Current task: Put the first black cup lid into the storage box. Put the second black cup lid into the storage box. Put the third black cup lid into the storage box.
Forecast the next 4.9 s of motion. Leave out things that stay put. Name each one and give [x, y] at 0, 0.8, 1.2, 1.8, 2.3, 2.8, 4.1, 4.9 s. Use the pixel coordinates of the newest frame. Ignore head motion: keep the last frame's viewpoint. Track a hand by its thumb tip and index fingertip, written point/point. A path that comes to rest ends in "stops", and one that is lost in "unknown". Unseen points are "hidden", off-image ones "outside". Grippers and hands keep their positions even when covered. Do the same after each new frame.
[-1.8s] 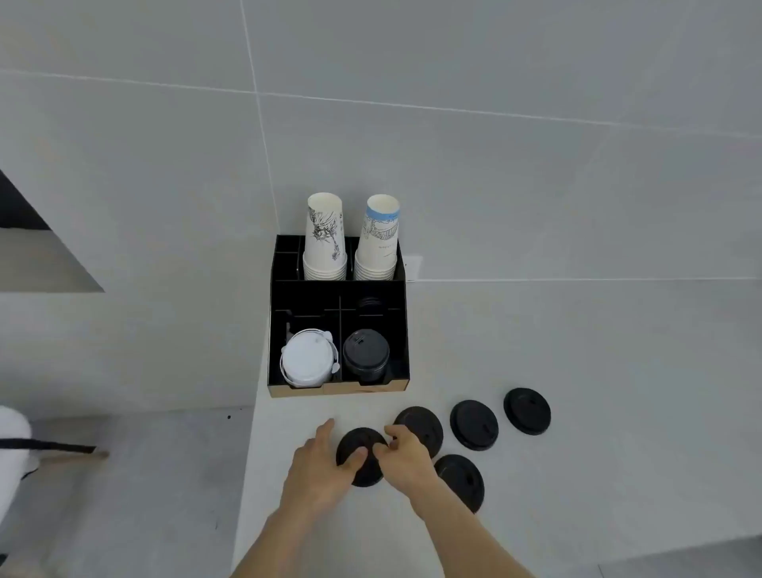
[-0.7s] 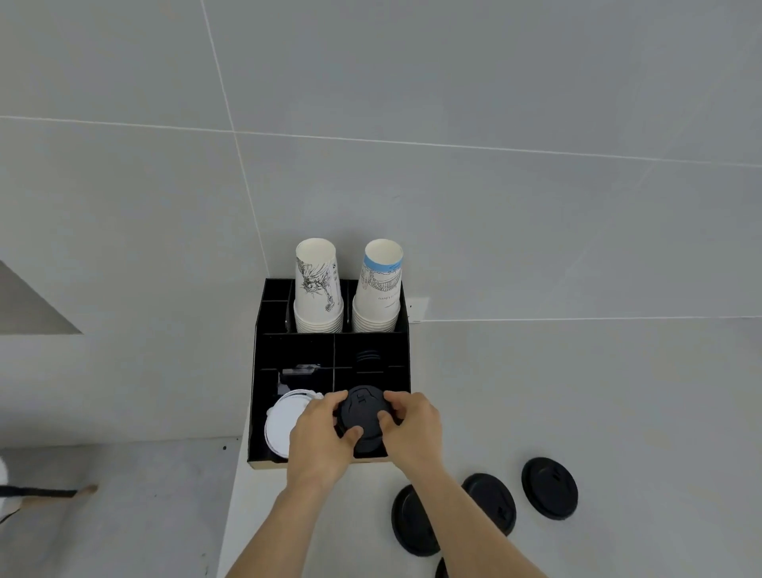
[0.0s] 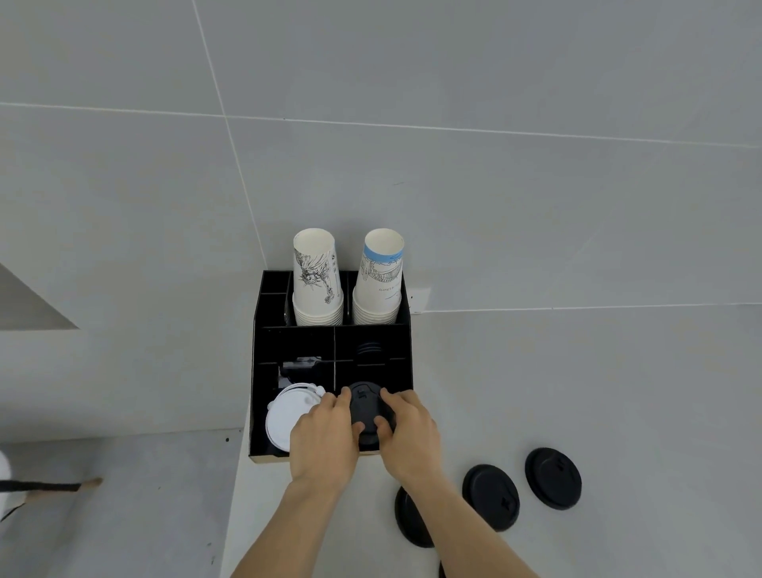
black cup lid: [417, 517] [417, 517] [425, 513] [419, 503] [384, 434] [363, 401] stops
left hand: [360, 415]/[345, 381] [368, 447]/[362, 428] [422, 530]/[406, 497] [407, 516]/[403, 490] [370, 445]/[360, 417] [347, 410]/[343, 391] [418, 416]/[418, 399] [511, 506]/[483, 466]
right hand: [380, 415]/[384, 385] [438, 441]/[430, 430] [440, 501]/[444, 482] [438, 490]/[439, 473] [408, 424]/[404, 408] [382, 400]/[383, 378] [469, 421]/[469, 407] [521, 512]/[524, 495]

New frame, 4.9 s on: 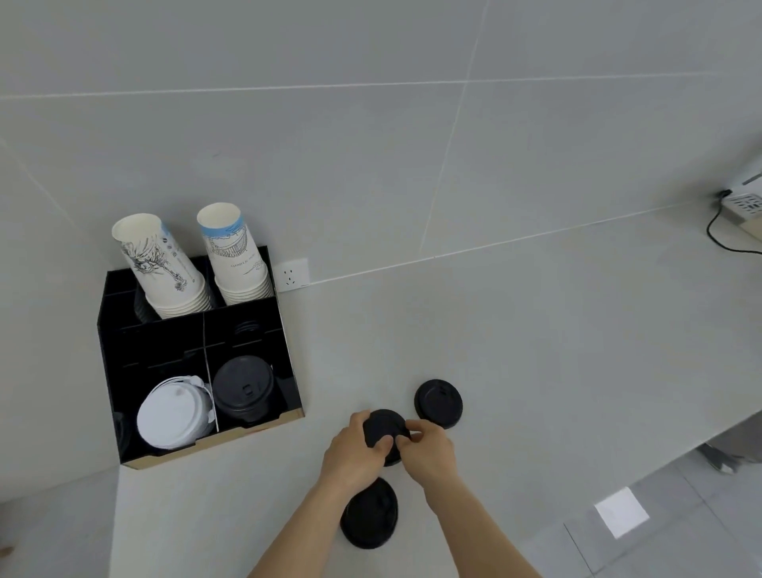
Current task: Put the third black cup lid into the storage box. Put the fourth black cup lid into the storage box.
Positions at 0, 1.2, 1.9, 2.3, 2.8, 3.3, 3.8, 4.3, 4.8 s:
black cup lid: [386, 435] [238, 381] [241, 379] [242, 381] [242, 381] [242, 381] hidden hidden hidden
black cup lid: [438, 403] [438, 403] [438, 403] [438, 403] [437, 403] [429, 393] [299, 345] [236, 377] [242, 379]
left hand: [389, 435]/[368, 409] [227, 393]/[211, 372] [224, 379]/[208, 357] [347, 350]/[337, 326] [425, 391]/[407, 370] [430, 401]/[420, 376] [276, 351]/[271, 336] [218, 387]/[208, 371] [227, 389]/[213, 373]
right hand: [401, 439]/[408, 424] [253, 374]/[252, 360] [280, 358]/[280, 348] [387, 348]/[388, 339] [451, 398]/[461, 378] [450, 391]/[449, 379] [322, 334]/[316, 326] [254, 368]/[250, 358] [264, 374]/[260, 361]

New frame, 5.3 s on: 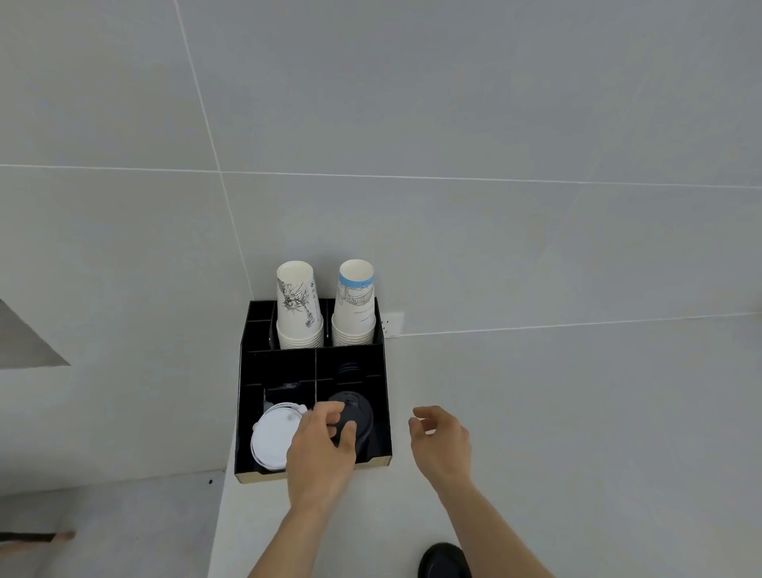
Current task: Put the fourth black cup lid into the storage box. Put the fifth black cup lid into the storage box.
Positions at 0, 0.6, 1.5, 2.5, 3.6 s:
black cup lid: [444, 565] [444, 565] [420, 466] [346, 416] [348, 418]
left hand: [350, 424]/[342, 405] [441, 533]/[429, 507] [414, 475]/[406, 448] [335, 424]/[326, 398] [334, 428]/[324, 405]
right hand: [416, 418]/[414, 411] [486, 551]/[491, 538] [452, 467]/[447, 457] [360, 414]/[361, 394] [365, 418]/[366, 397]

